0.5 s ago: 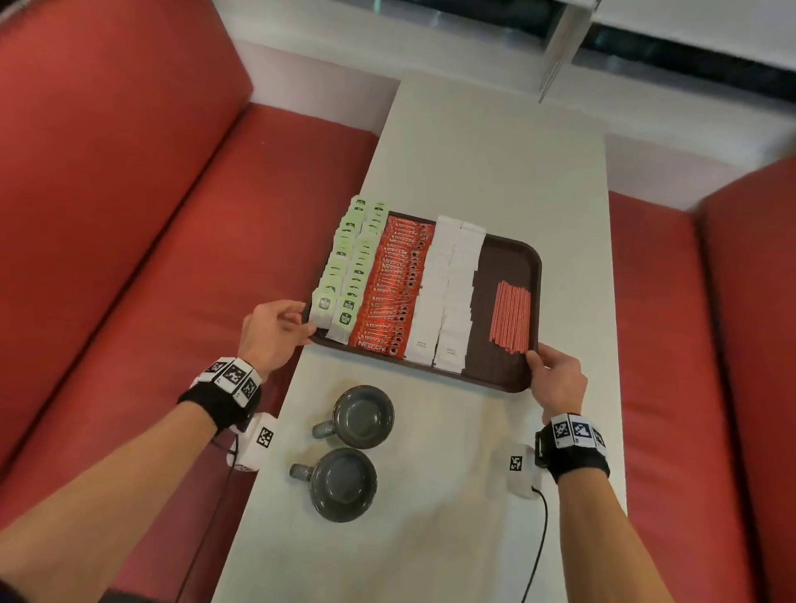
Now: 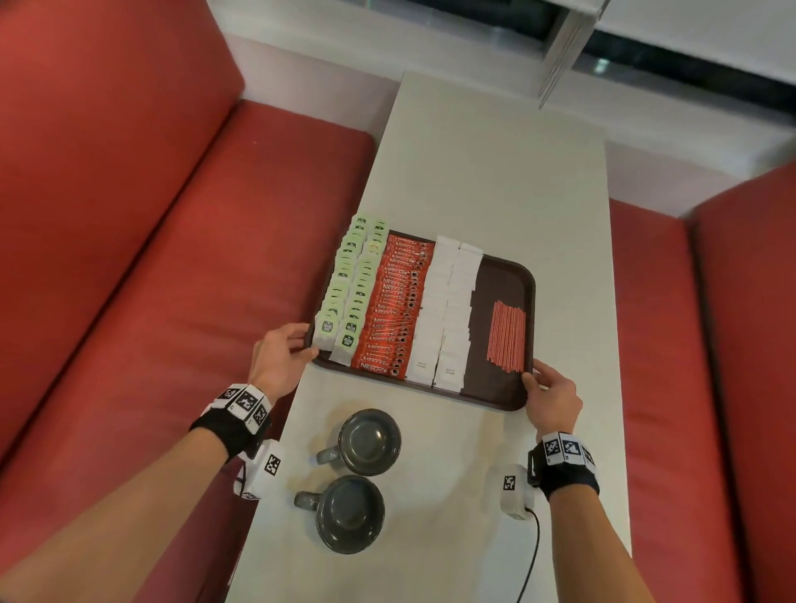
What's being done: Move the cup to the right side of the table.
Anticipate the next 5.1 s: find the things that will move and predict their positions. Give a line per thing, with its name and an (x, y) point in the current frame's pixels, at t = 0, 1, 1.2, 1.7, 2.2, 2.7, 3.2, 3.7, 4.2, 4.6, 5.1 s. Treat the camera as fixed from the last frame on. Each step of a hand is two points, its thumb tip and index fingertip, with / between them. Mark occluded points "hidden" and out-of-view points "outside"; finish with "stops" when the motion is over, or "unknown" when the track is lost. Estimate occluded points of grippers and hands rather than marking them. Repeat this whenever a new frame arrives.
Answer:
gray cup with handle: (350, 513) (350, 513) (350, 513) (351, 515) (460, 552) (588, 546) (635, 519) (627, 414) (614, 336) (611, 329) (623, 343)
gray cup with handle: (369, 441) (369, 441) (369, 441) (369, 441) (368, 441) (430, 487) (513, 543) (553, 506) (563, 487) (562, 485) (575, 486)
left hand: (313, 352)/(307, 328) (318, 354)/(316, 325) (312, 357)/(306, 332) (300, 527)/(306, 507) (329, 466)/(328, 441) (402, 514)/(398, 512) (483, 567)/(479, 562) (522, 522)/(523, 524) (534, 503)/(530, 504) (533, 502)/(530, 496) (539, 501)/(536, 497)
right hand: (528, 377)/(534, 364) (538, 391)/(538, 369) (538, 391)/(552, 365) (346, 592)/(373, 496) (432, 582)/(477, 517) (558, 564)/(599, 516) (599, 528)/(643, 483) (594, 420)/(636, 390) (584, 347)/(622, 324) (585, 342)/(628, 318) (566, 549)/(590, 471)

